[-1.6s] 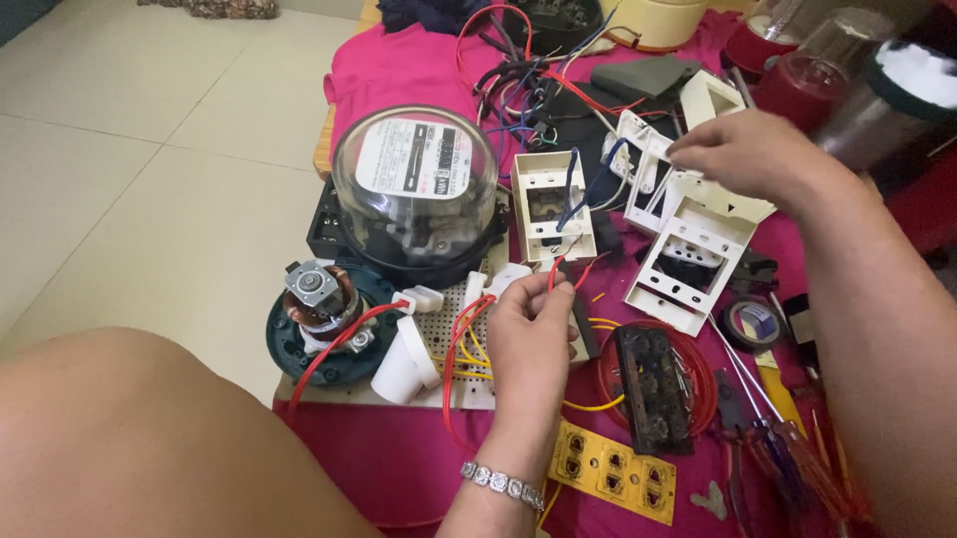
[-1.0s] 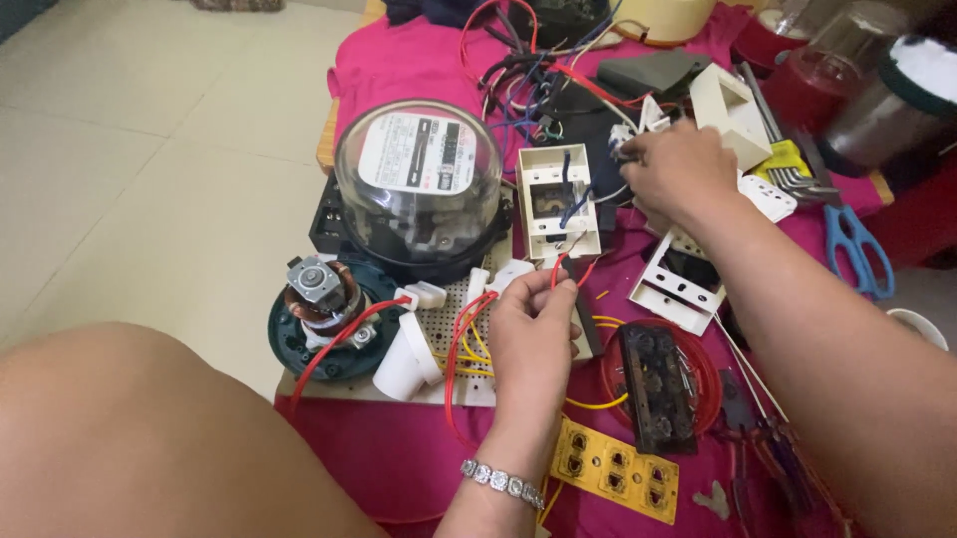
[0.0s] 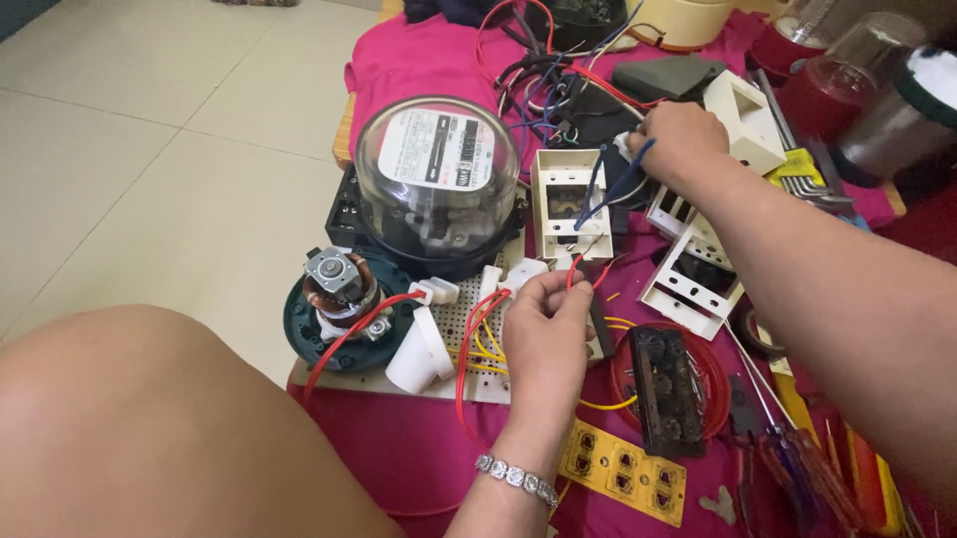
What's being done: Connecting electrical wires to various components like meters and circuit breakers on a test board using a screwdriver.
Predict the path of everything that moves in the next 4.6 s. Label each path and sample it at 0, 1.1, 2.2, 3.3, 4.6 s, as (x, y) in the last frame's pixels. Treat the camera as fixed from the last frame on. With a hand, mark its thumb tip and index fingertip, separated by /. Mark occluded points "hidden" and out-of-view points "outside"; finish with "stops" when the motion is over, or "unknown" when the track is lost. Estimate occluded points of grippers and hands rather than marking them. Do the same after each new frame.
long cream switch box: (698, 273) (718, 281) (669, 271) (701, 278) (701, 278)
small square white switch frame: (631, 146) (686, 161) (686, 161) (661, 155) (678, 173)
pair of red wire leads: (574, 275) (560, 284) (580, 292) (577, 291) (588, 316)
left hand: (581, 291)/(578, 284) (569, 288)/(570, 284) (596, 309)/(589, 297) (590, 313)/(586, 301) (595, 334)/(599, 320)
right hand: (638, 141)/(646, 147) (800, 266)/(769, 251) (633, 213)/(623, 205) (663, 195)/(656, 192) (854, 273)/(823, 282)

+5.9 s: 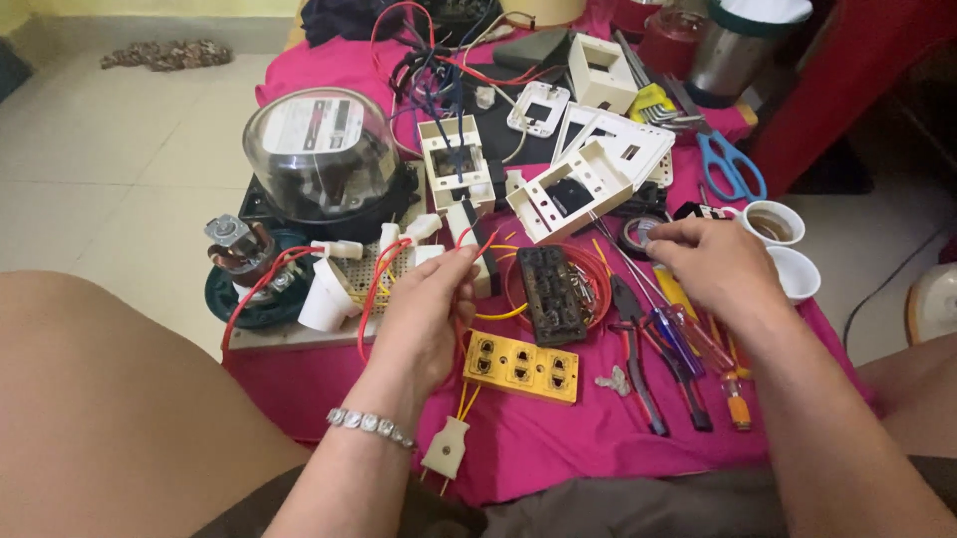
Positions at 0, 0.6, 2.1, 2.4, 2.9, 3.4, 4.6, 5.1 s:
black socket strip: (550, 294) (550, 294) (560, 286) (552, 258) (483, 245) (481, 246) (485, 233) (439, 220)
long red-handled screwdriver: (676, 311) hidden hidden hidden hidden hidden (715, 292) (600, 330)
long cream switch box: (570, 191) (570, 191) (570, 191) (570, 191) (570, 191) (582, 177) (574, 154) (574, 154)
pair of red wire leads: (467, 247) (516, 255) (503, 248) (501, 244) (506, 253) (511, 263) stops
left hand: (470, 249)/(472, 251) (526, 263)/(527, 259) (525, 268)/(530, 258) (541, 261)/(518, 259) (492, 246)/(497, 245) (486, 242)/(492, 244) (499, 267)/(481, 237) (455, 254)/(449, 229)
right hand: (657, 252)/(657, 239) (580, 242)/(580, 236) (528, 332)/(583, 298) (537, 302)/(579, 276) (659, 284)/(667, 274) (617, 209)/(630, 190) (720, 308)/(725, 307) (596, 350)/(574, 308)

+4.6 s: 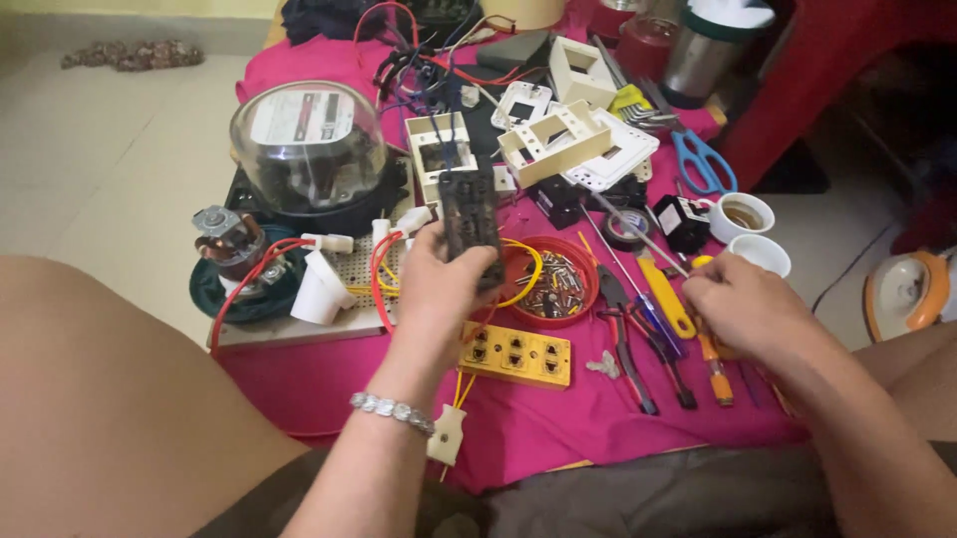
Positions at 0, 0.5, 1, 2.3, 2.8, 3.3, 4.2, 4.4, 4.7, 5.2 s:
black socket strip: (470, 224) (429, 213) (435, 219) (437, 206) (441, 211) (441, 208) (446, 217) (448, 216) (441, 209) (436, 212)
long red-handled screwdriver: (688, 276) (584, 312) (573, 304) (572, 318) (570, 309) (572, 308) (595, 319) (586, 318) (597, 307) (598, 293)
left hand: (485, 254)/(466, 227) (441, 242)/(434, 220) (442, 236)/(426, 214) (431, 253)/(423, 194) (430, 256)/(434, 195) (430, 253)/(433, 196) (426, 260)/(434, 207) (424, 262)/(433, 203) (419, 261)/(428, 195) (417, 262)/(421, 197)
right hand: (693, 291)/(697, 292) (581, 329)/(558, 293) (583, 317)/(552, 282) (580, 307)/(533, 312) (579, 311)/(537, 307) (577, 314)/(536, 310) (581, 337)/(566, 316) (599, 319)/(558, 317) (587, 321)/(565, 283) (609, 280)/(588, 300)

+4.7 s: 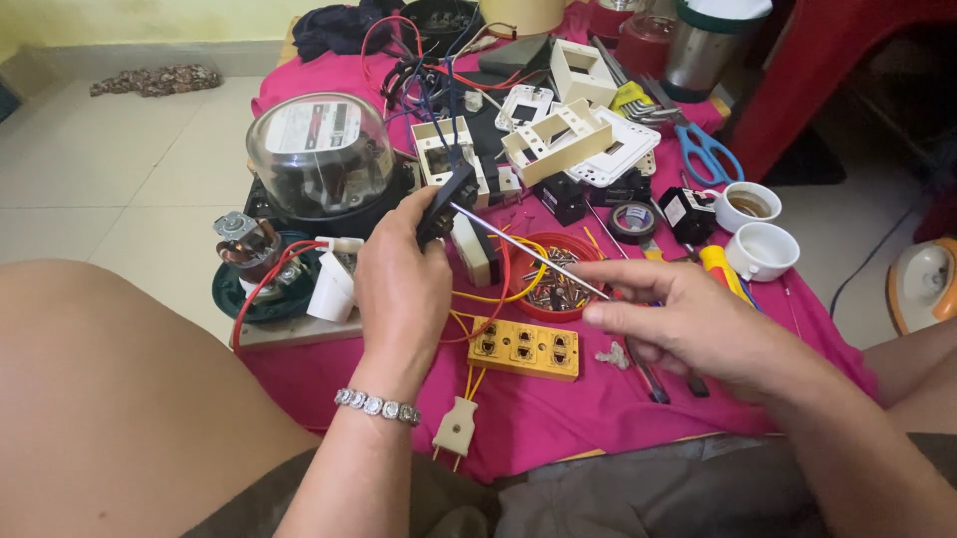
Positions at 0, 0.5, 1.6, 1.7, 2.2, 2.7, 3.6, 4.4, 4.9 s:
black socket strip: (446, 205) (440, 207) (439, 216) (441, 216) (437, 214) (437, 212) (435, 212) (437, 212) (423, 216)
long red-handled screwdriver: (604, 297) (604, 284) (603, 289) (604, 289) (605, 278) (606, 280) (599, 281) (597, 286) (612, 262)
left hand: (426, 256)/(433, 193) (424, 258)/(427, 194) (424, 264)/(425, 207) (424, 265)/(427, 207) (424, 261)/(422, 205) (426, 260)/(425, 204) (432, 255)/(426, 202) (432, 257)/(425, 203) (430, 243)/(407, 208)
right hand: (594, 311)/(571, 275) (614, 269)/(595, 292) (615, 268)/(576, 285) (620, 274)/(580, 274) (608, 289)/(589, 262) (608, 290)/(586, 270) (615, 281)/(590, 279) (607, 292)/(581, 279) (613, 282)/(594, 251)

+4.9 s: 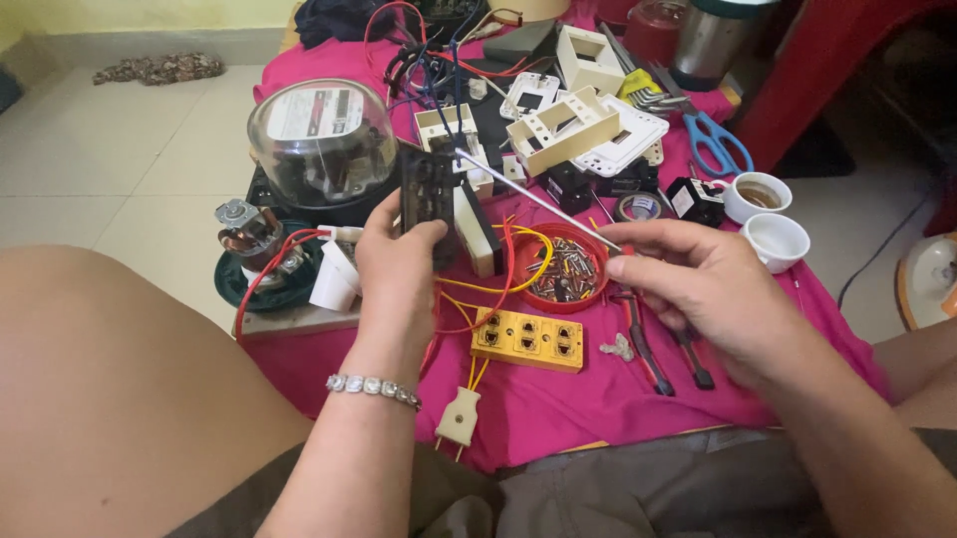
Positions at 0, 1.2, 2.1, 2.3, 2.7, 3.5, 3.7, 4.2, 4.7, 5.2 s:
black socket strip: (426, 202) (434, 210) (433, 185) (432, 186) (433, 186) (442, 188) (440, 186) (434, 185) (427, 185) (434, 188)
long red-handled screwdriver: (618, 248) (606, 267) (594, 280) (590, 284) (591, 288) (601, 288) (597, 287) (598, 272) (602, 268) (605, 268)
left hand: (433, 229)/(410, 193) (447, 231)/(434, 197) (448, 225)/(439, 188) (442, 225)/(437, 194) (443, 226)/(449, 222) (445, 231)/(447, 243) (447, 231)/(446, 230) (446, 231)/(442, 220) (443, 229)/(442, 213) (446, 232)/(450, 219)
right hand: (619, 269)/(599, 238) (607, 282)/(588, 262) (607, 270)/(571, 270) (601, 273)/(572, 276) (597, 271)/(567, 286) (590, 301)/(574, 275) (610, 287)/(577, 278) (608, 283)/(590, 257) (609, 286)/(600, 251) (619, 264)/(598, 255)

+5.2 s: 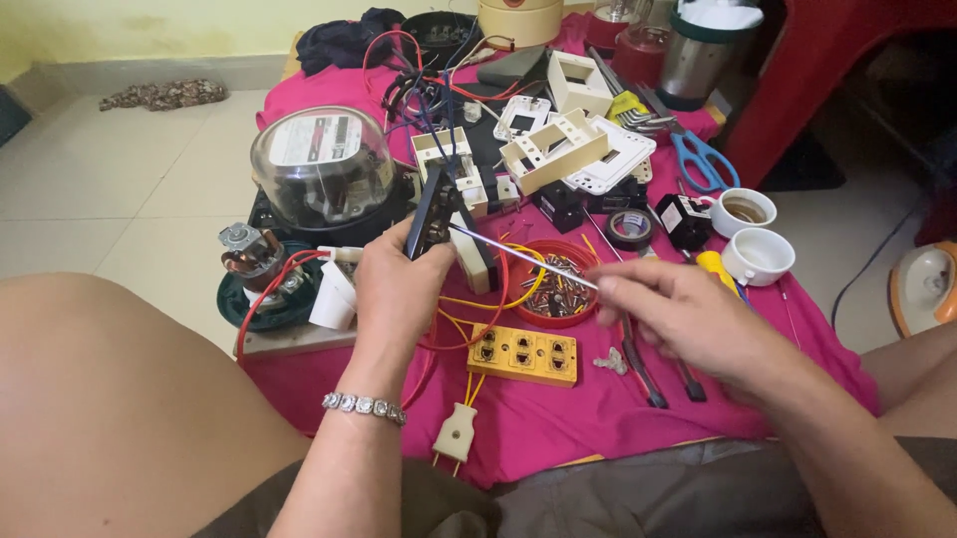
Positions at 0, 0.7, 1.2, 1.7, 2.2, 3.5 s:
black socket strip: (432, 214) (448, 220) (468, 224) (473, 235) (479, 239) (496, 249)
long red-handled screwdriver: (598, 288) (605, 319) (599, 318) (597, 323) stops
left hand: (444, 256)/(447, 243) (457, 262)/(461, 254) (469, 273)/(472, 244) (473, 281)/(481, 245) (479, 282)/(483, 246) (493, 295)/(499, 258)
right hand: (611, 285)/(591, 276) (600, 345)/(585, 317) (602, 325)/(599, 344) (599, 339)/(586, 334) (596, 328)/(584, 344) (597, 326)/(589, 328)

